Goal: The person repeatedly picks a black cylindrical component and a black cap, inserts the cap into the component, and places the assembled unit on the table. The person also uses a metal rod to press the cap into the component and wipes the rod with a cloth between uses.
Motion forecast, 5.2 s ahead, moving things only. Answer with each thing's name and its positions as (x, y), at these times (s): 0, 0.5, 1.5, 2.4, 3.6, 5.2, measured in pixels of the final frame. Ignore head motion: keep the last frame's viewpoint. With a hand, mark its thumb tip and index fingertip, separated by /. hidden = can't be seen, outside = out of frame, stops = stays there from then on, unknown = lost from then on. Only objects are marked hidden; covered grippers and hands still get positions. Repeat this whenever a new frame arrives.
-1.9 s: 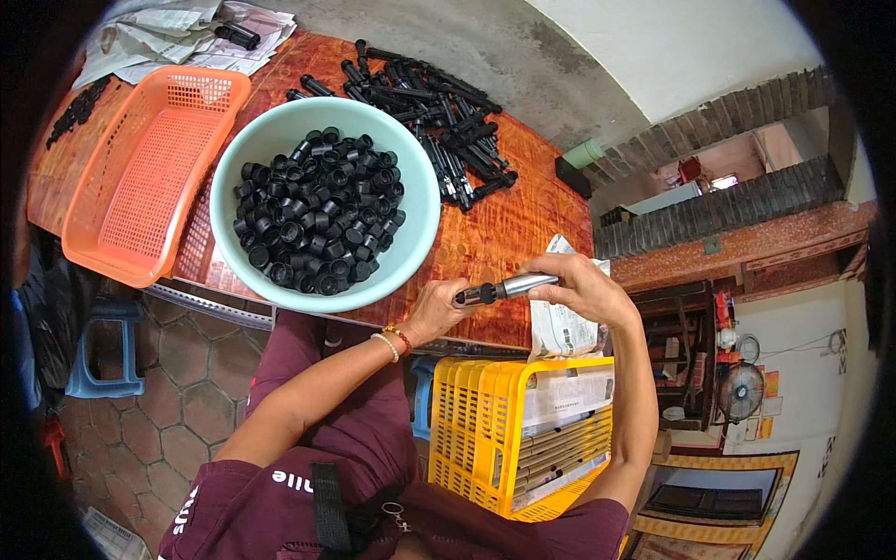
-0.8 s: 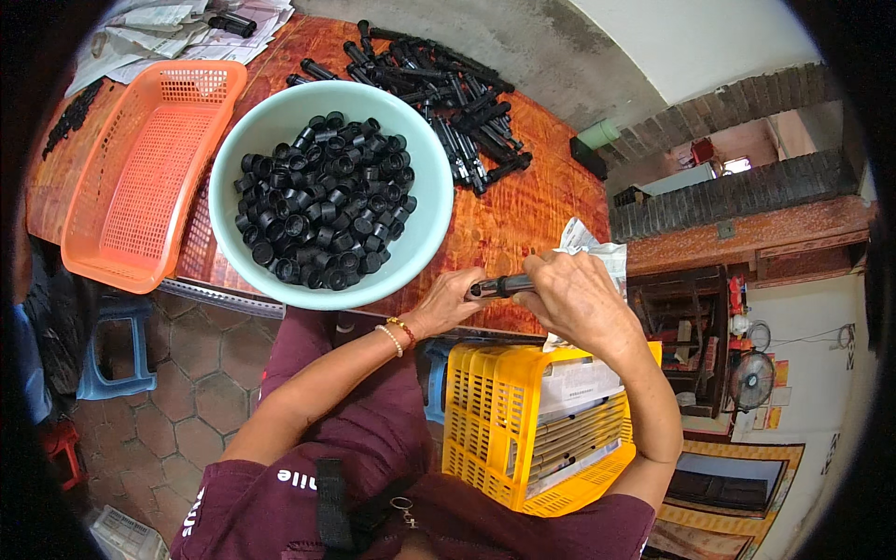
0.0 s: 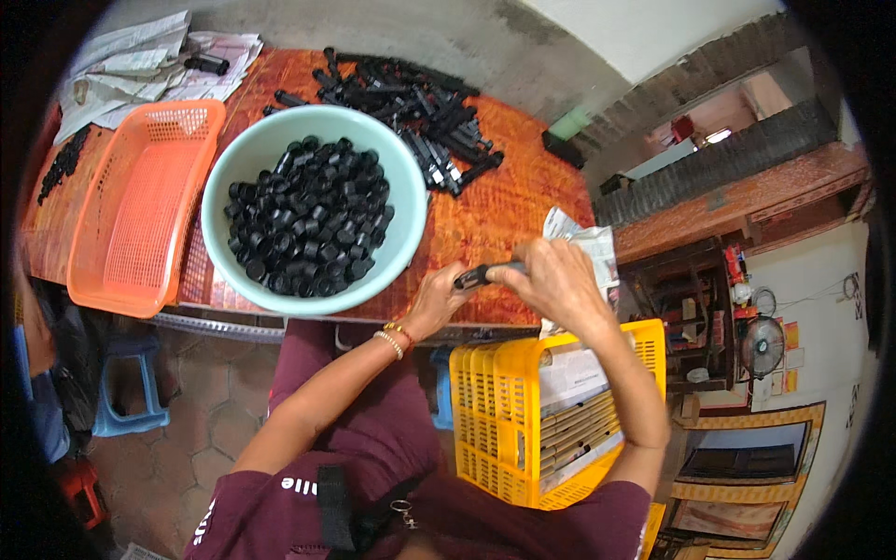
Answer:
slotted steel tube: (470, 279) (479, 277) (142, 228) hidden hidden hidden
short metal pressing rod: (510, 269) (565, 265) (554, 266) (555, 275) stops
slotted steel tube: hidden hidden (411, 227) (406, 234) (354, 340) (396, 311)
bunch of black plastic rods: hidden hidden hidden hidden (414, 136) (443, 206)
left hand: (473, 289)/(458, 283) (462, 309)/(460, 296) (150, 229)/(147, 232) (159, 235)/(155, 205) (394, 334)/(385, 333) (426, 317)/(419, 325)
right hand: (495, 270)/(532, 270) (568, 262)/(566, 276) (546, 269)/(564, 262) (423, 218)/(434, 202) (371, 131)/(397, 102) (507, 265)/(500, 258)

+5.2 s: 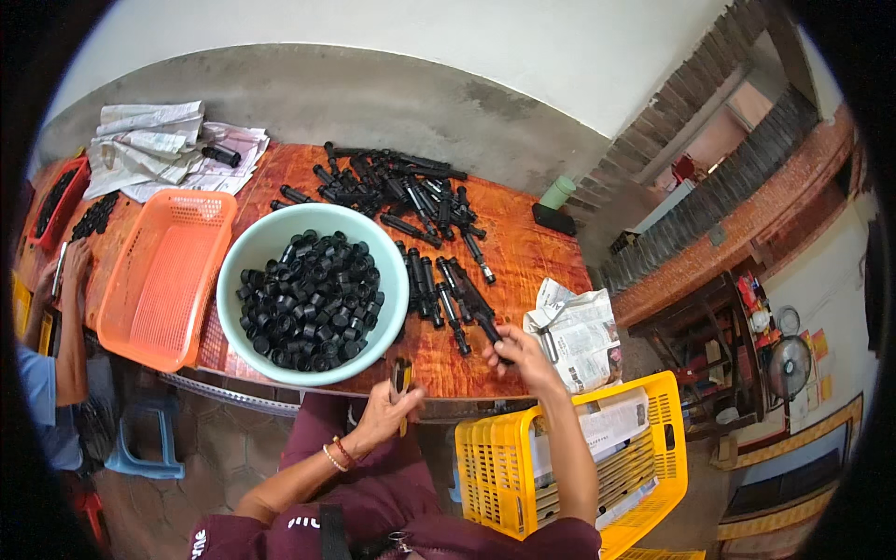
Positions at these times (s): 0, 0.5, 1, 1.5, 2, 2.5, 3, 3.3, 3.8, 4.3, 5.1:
slotted steel tube: (402, 389) (407, 362) (376, 323) (411, 342) (410, 347) (408, 352) (382, 319) (368, 329) (364, 334) (361, 324) (395, 344)
black plastic insert rod: (483, 316) (441, 395) (434, 412) (444, 425) (442, 409) (444, 408) (423, 396) (428, 397) (426, 397) (445, 403) (448, 417)
left hand: (420, 392)/(415, 400) (428, 360)/(431, 354) (380, 300)/(380, 322) (420, 324)/(423, 343) (417, 328)/(422, 350) (414, 333)/(419, 354) (364, 296)/(388, 312) (383, 305)/(376, 337) (381, 316)/(374, 344) (362, 295)/(354, 327) (401, 317)/(388, 350)
right hand: (497, 343)/(492, 337) (440, 390)/(430, 387) (436, 406)/(419, 412) (439, 399)/(419, 405) (439, 403)/(440, 415) (440, 403)/(439, 411) (422, 412)/(419, 409) (424, 411)/(443, 407) (425, 410)/(447, 411) (492, 424)/(487, 332) (477, 449)/(474, 350)

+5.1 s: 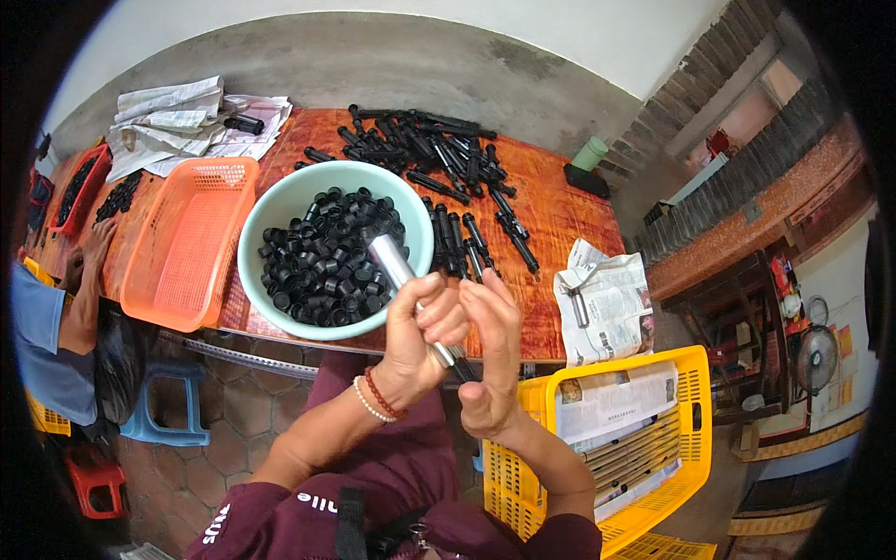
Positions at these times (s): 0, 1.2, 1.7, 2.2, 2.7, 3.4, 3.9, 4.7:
slotted steel tube: (413, 300) (399, 307) (463, 319) (478, 306) (483, 307) (477, 308) stops
black plastic insert rod: (461, 370) (440, 361) hidden hidden hidden hidden hidden hidden
black plastic cap: hidden hidden hidden hidden hidden (501, 283) (483, 298) (479, 296)
left hand: (414, 265)/(400, 299) (414, 288)/(402, 314) (488, 323)/(467, 327) (491, 313)/(474, 310) (484, 316)/(475, 303) (487, 314)/(480, 305) (490, 316)/(481, 302) (492, 314)/(484, 295)
right hand: (488, 403)/(488, 294) (430, 369)/(440, 364) (494, 330)/(498, 315) (515, 281)/(510, 275) (363, 312)/(346, 297) (497, 293)/(495, 269) (486, 314)/(475, 283) (483, 308)/(475, 284)

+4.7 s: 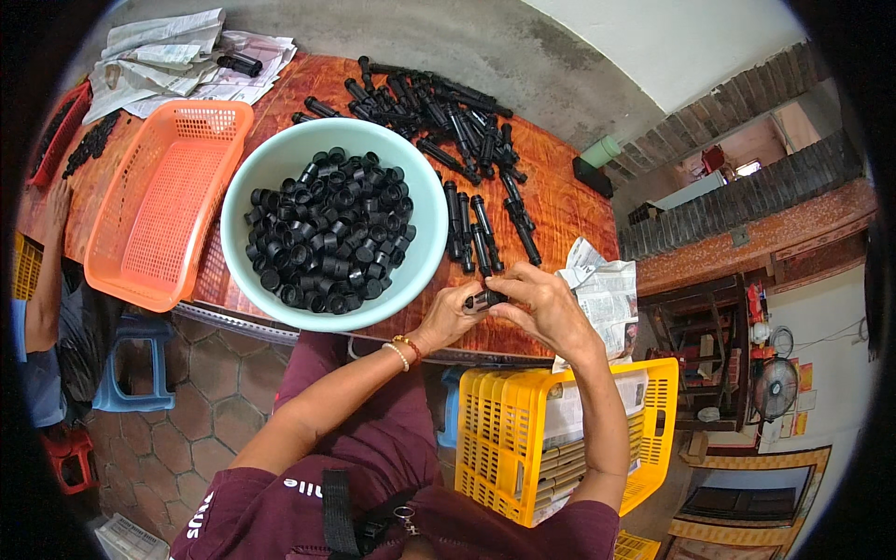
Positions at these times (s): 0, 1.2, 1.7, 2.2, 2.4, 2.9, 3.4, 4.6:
slotted steel tube: (477, 302) hidden hidden hidden hidden (476, 297) (459, 314) hidden
black plastic cap: (496, 297) hidden hidden hidden hidden (491, 281) (468, 254) hidden
left hand: (497, 309)/(490, 288) (485, 313)/(480, 287) (472, 321)/(474, 289) (479, 317)/(474, 293) (478, 317)/(473, 298) (467, 324)/(467, 298) (470, 335)/(474, 315) (190, 223)/(186, 219)
right hand: (498, 310)/(494, 284) (433, 256)/(454, 271) (424, 281)/(438, 282) (422, 269)/(439, 278) (425, 267)/(444, 278) (520, 242)/(496, 245) (493, 285)/(492, 288) (491, 289)/(507, 283)

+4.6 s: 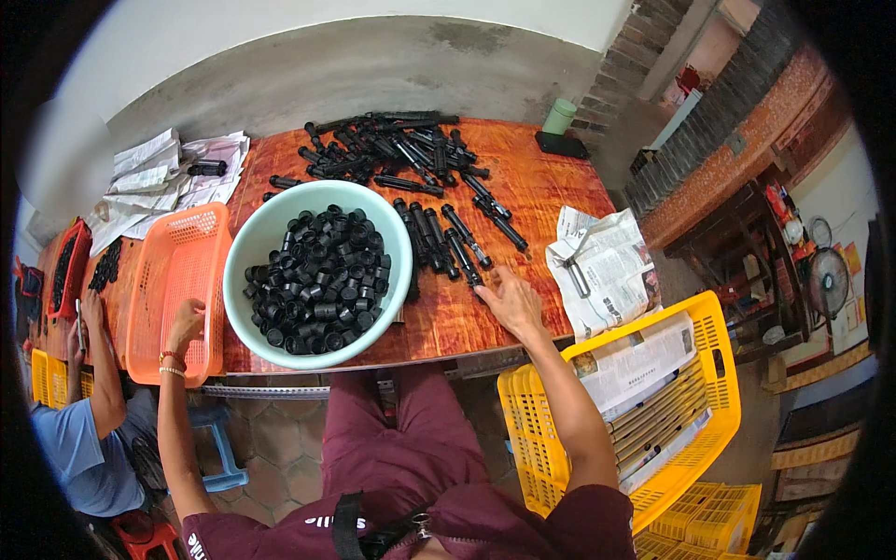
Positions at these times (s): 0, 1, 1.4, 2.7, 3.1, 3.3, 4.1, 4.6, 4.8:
slotted steel tube: hidden hidden (419, 316) (423, 350) (433, 365) (418, 356) (438, 321) (447, 336) (439, 330)
black plastic insert rod: (463, 258) (463, 258) (463, 258) (500, 305) (465, 368) (451, 354) (484, 415) (470, 406) (464, 402)
left hand: (208, 313)/(204, 310) (383, 365)/(383, 352) (385, 373)/(386, 363) (418, 357)/(437, 348) (445, 391)/(446, 372) (446, 387)/(437, 364) (444, 314)/(447, 324) (456, 331)/(460, 335) (447, 331)/(455, 332)
right hand: (483, 287)/(499, 276) (388, 328)/(401, 298) (432, 336)/(427, 333) (528, 323)/(527, 311) (482, 355)/(479, 341) (470, 344)/(467, 334) (486, 392)/(467, 393) (465, 391)/(451, 395) (457, 386)/(448, 392)

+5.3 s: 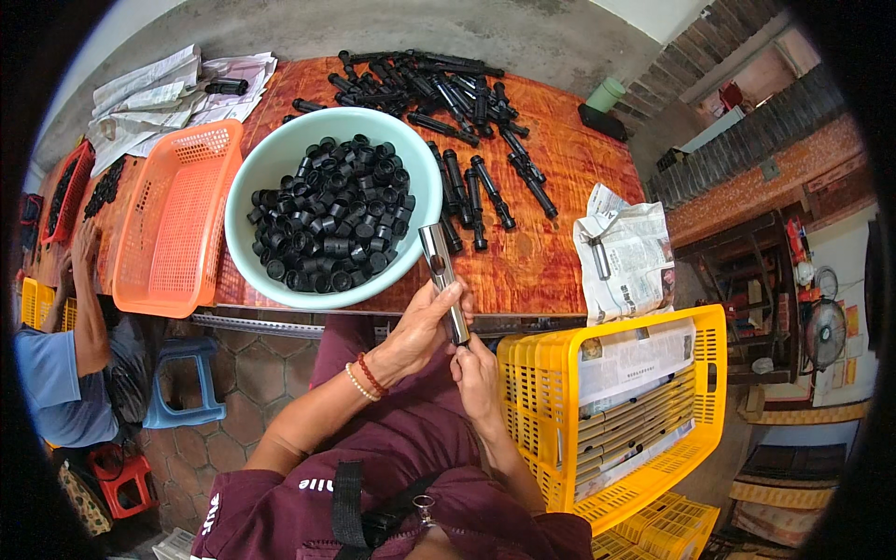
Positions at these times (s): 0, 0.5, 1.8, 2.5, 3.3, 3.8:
slotted steel tube: (445, 284) (438, 278) (380, 271) (434, 302) (422, 288) (426, 255)
black plastic insert rod: (462, 347) (467, 343) (466, 363) (481, 359) (459, 348) hidden
left hand: (455, 284)/(463, 288) (441, 278)/(456, 282) (402, 243)/(387, 283) (461, 285)/(446, 313) (446, 273)/(425, 304) (467, 256)/(448, 273)
right hand: (464, 348)/(452, 352) (457, 341)/(462, 333) (531, 373)/(523, 287) (536, 328)/(515, 275) (443, 354)/(466, 350) (473, 334)/(487, 312)

